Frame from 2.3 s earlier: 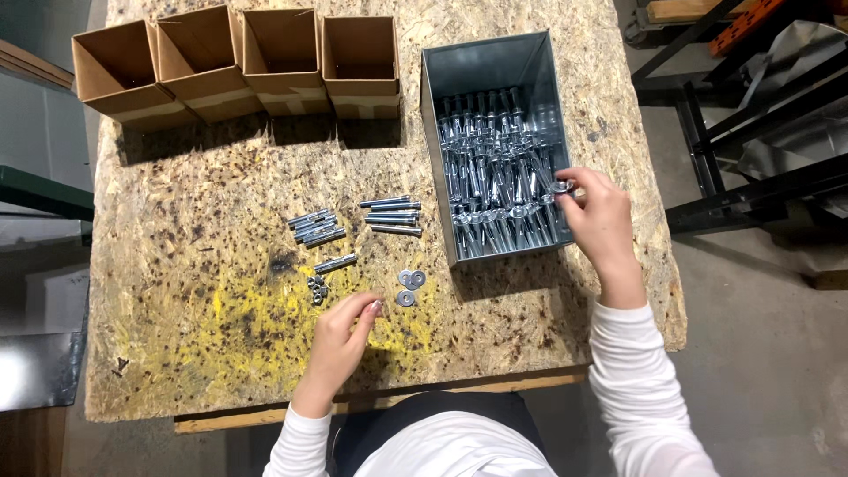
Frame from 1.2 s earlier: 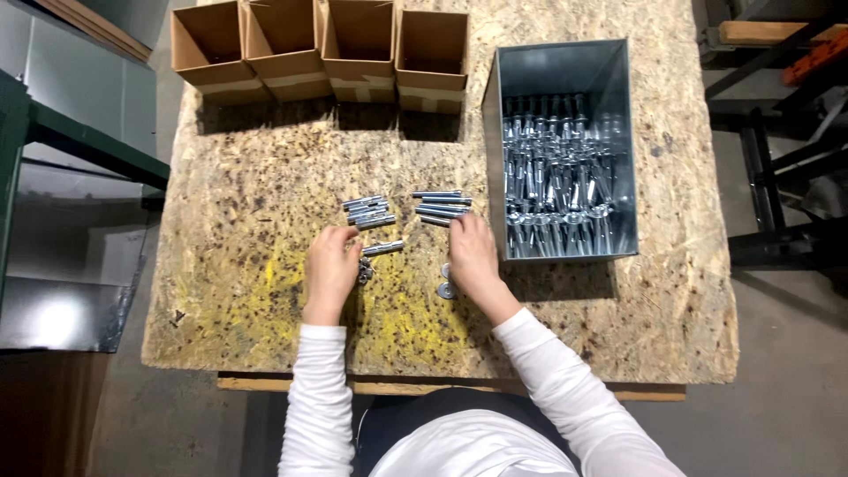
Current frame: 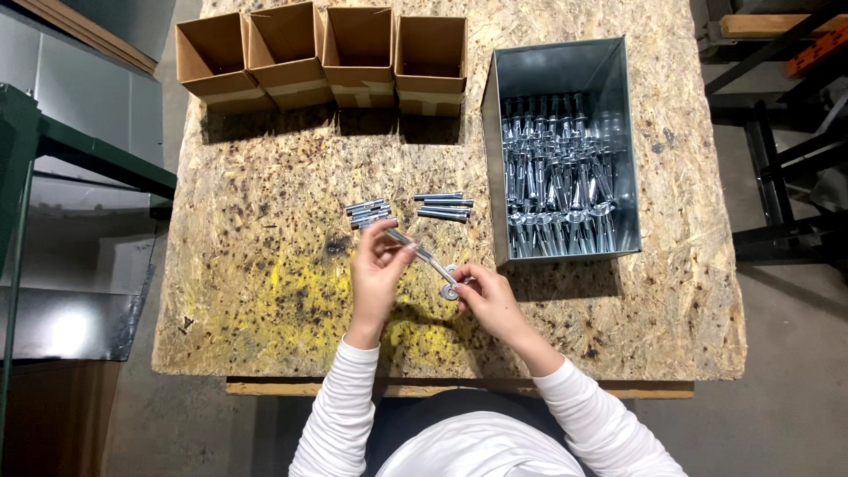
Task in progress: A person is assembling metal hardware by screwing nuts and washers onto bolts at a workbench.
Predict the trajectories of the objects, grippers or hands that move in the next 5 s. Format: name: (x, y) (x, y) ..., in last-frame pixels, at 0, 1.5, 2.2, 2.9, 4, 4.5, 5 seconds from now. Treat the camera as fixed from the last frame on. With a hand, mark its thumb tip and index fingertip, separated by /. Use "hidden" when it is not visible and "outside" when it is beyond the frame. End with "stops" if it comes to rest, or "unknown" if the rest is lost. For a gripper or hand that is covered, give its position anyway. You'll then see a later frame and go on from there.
steel bolt: (439, 269) (481, 291) (448, 284) stops
metal anchor sleeve: (404, 241) (477, 289) (446, 282) (443, 286) stops
steel washer: (452, 273) (462, 270) (437, 272) (433, 280) (432, 285) (430, 280) (426, 278)
small hex nut: hidden hidden hidden (409, 280) (426, 283) (427, 278) (423, 276)
left hand: (410, 251)/(395, 225) (464, 267)/(460, 265) (394, 270)/(394, 264) (415, 289)/(414, 277) (426, 283)/(425, 277) (425, 283)/(432, 268) (423, 277)/(424, 254)
right hand: (456, 287)/(452, 280) (489, 311)/(488, 299) (458, 301)/(457, 291) stops

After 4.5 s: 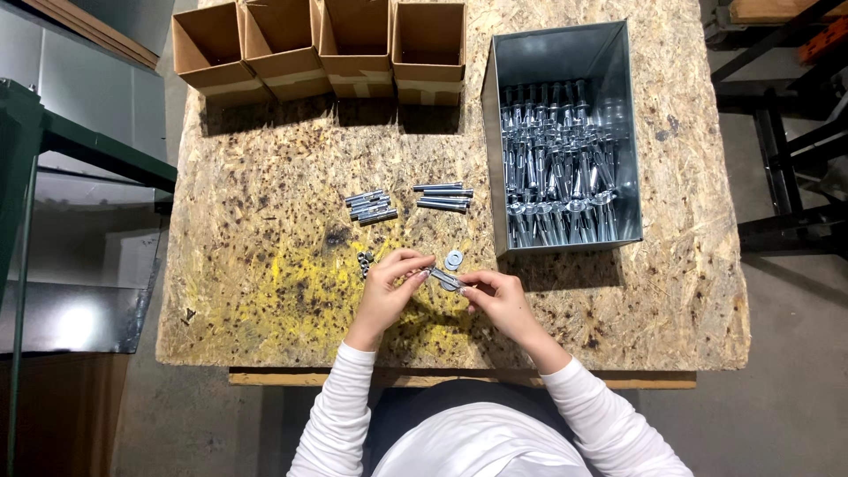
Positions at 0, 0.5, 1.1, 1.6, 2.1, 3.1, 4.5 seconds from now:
steel bolt: (448, 280) (445, 280) (450, 282) (449, 282) (448, 287) (599, 208) hidden
left hand: (426, 273)/(433, 259) (424, 268)/(425, 245) (430, 274)/(439, 268) (433, 268)/(433, 265) (433, 267)/(434, 274) (423, 271)/(434, 270) (372, 239)/(368, 225)
right hand: (463, 290)/(458, 278) (460, 292)/(455, 279) (463, 294)/(458, 281) (464, 293)/(459, 282) (462, 301)/(454, 290) (591, 224)/(598, 194) (447, 240)/(445, 218)

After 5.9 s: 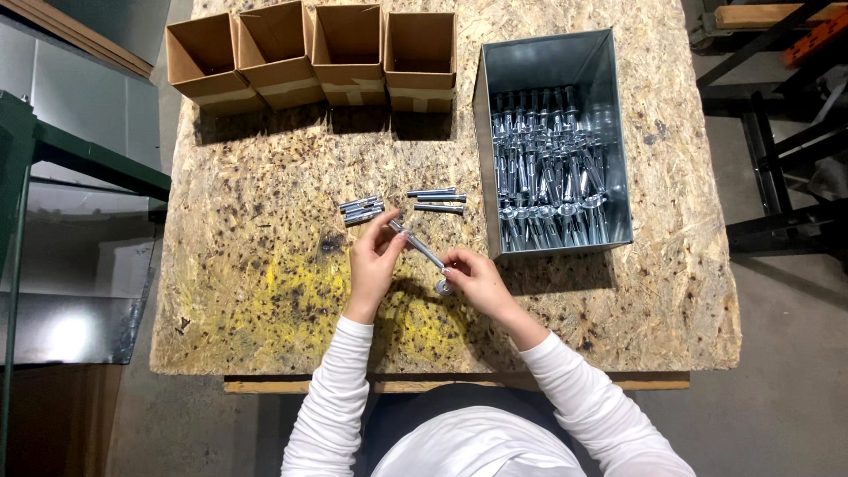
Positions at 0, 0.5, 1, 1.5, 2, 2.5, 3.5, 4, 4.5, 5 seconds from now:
steel bolt: (429, 256) (436, 263) (459, 274) (459, 278) (440, 276) (436, 278) stops
metal anchor sleeve: (403, 232) (413, 244) (457, 271) (456, 276) (438, 273) (434, 277) stops
steel washer: (447, 262) (447, 262) (447, 262) (443, 260) (427, 262) (425, 266) (423, 276) stops
left hand: (406, 238)/(397, 212) (409, 241)/(406, 218) (440, 254)/(438, 241) (445, 260)/(442, 255) (424, 273)/(426, 269) (369, 266)/(361, 257) (420, 276)/(427, 269) (416, 268)/(416, 259) stops
right hand: (444, 271)/(441, 262) (452, 277)/(449, 268) (468, 294)/(468, 284) (468, 301)/(468, 294) (449, 295)/(449, 286) stops

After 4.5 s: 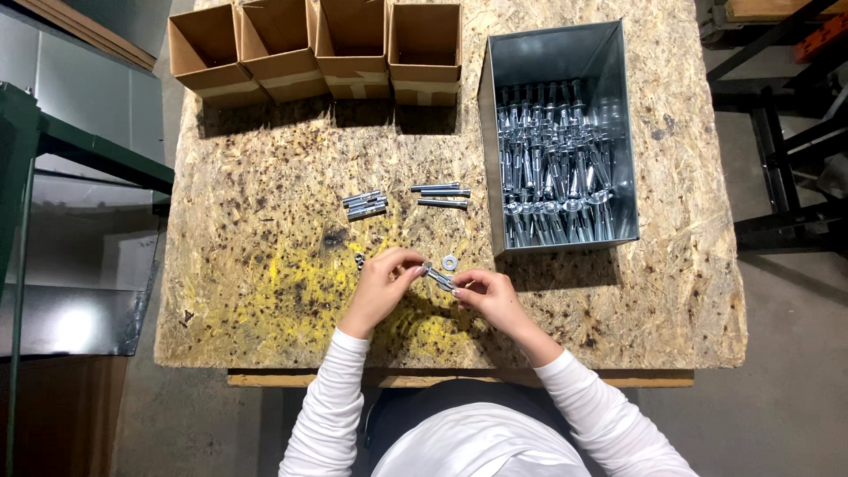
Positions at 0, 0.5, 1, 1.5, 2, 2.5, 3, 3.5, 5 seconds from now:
steel bolt: (441, 280) (443, 280) (444, 280) (448, 285) (471, 279) (522, 216) (512, 222) hidden hidden
metal anchor sleeve: (440, 278) (441, 279) (442, 279) (445, 284) (470, 275) hidden hidden hidden hidden
steel washer: (427, 268) (427, 268) (430, 269) (436, 275) (465, 260) (491, 238) (511, 221) hidden hidden
small hex nut: (423, 266) (423, 265) (426, 267) (432, 271) (463, 256) hidden hidden hidden hidden
left hand: (423, 269)/(427, 261) (423, 264)/(425, 258) (426, 268)/(430, 259) (432, 270)/(429, 270) (453, 271)/(458, 254) (431, 268)/(438, 265) (427, 265)/(435, 262) (396, 253)/(403, 248) (385, 221)/(371, 200)
right hand: (455, 293)/(451, 283) (456, 293)/(452, 282) (457, 292)/(455, 282) (453, 305)/(449, 280) (465, 294)/(464, 264) (510, 230)/(510, 199) (514, 234)/(506, 211) (528, 223)/(514, 200) (452, 223)/(451, 214)

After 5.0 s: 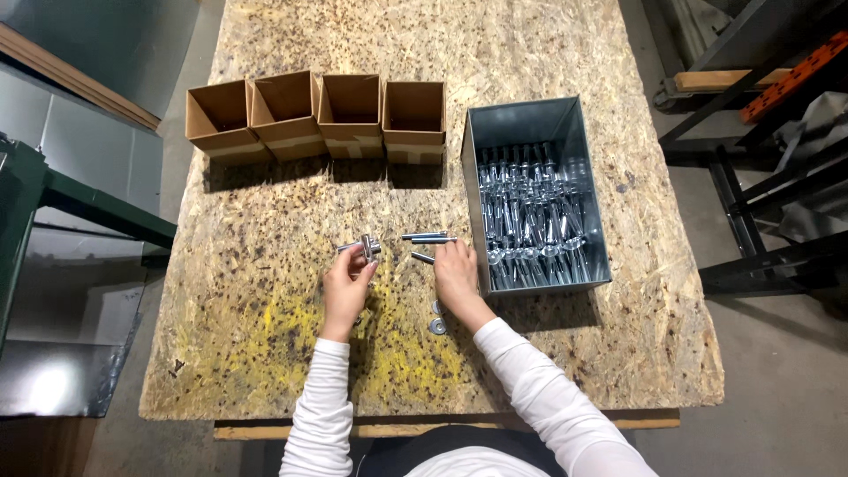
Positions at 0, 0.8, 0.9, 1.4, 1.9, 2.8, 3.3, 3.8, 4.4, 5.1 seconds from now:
steel bolt: (425, 258) (419, 283) (421, 286) (454, 311) (461, 315) (439, 318) stops
metal anchor sleeve: (367, 248) (388, 254) (398, 261) (450, 306) (458, 311) (437, 315) stops
small hex nut: hidden hidden hidden hidden hidden hidden (407, 302) (422, 308) stops
left hand: (377, 266)/(364, 247) (404, 269)/(377, 240) (410, 273)/(390, 248) (439, 310)/(436, 291) (445, 317)/(436, 307) (364, 303)/(351, 301) (409, 307)/(410, 298) (423, 309)/(422, 304) (428, 310)/(431, 287) (428, 307)/(435, 292)
right hand: (441, 268)/(439, 260) (434, 301)/(428, 296) (432, 302)/(428, 295) (463, 327)/(460, 317) (470, 330)/(464, 320) (451, 332)/(445, 322) stops

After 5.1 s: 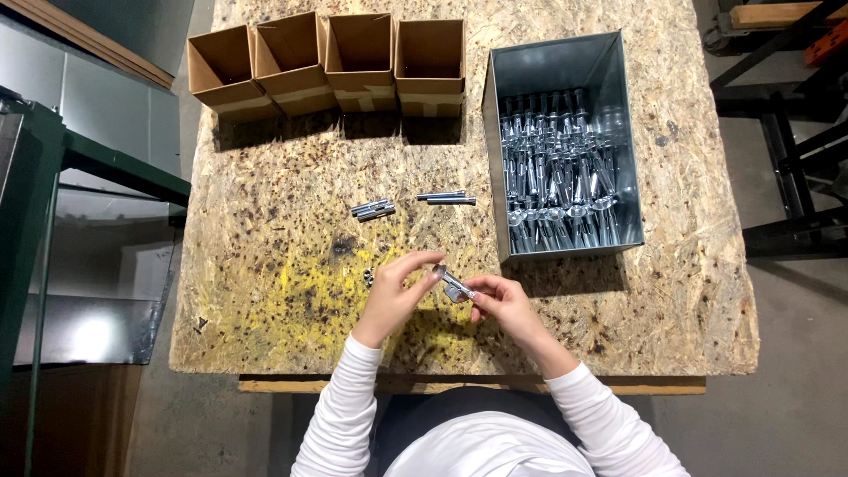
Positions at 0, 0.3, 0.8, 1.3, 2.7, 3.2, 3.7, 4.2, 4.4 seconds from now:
steel bolt: (452, 201) (452, 201) (452, 201) (452, 201) (452, 201) (442, 219) (426, 250) (431, 259) (437, 261)
metal anchor sleeve: (376, 213) (376, 213) (376, 213) (376, 213) (376, 213) (388, 228) (380, 211) (400, 233) (425, 251)
left hand: (440, 274)/(448, 258) (442, 275)/(447, 262) (440, 277)/(445, 268) (442, 280)/(443, 279) (364, 233)/(361, 221) (384, 239)/(377, 234) (395, 226)/(390, 211) (423, 243)/(416, 229) (443, 267)/(444, 253)
right hand: (470, 296)/(462, 283) (471, 296)/(463, 284) (471, 299)/(462, 287) (465, 314)/(453, 297) (455, 238)/(447, 217) (462, 228)/(460, 219) (439, 266)/(434, 263) (444, 267)/(437, 261) (440, 271)/(439, 253)

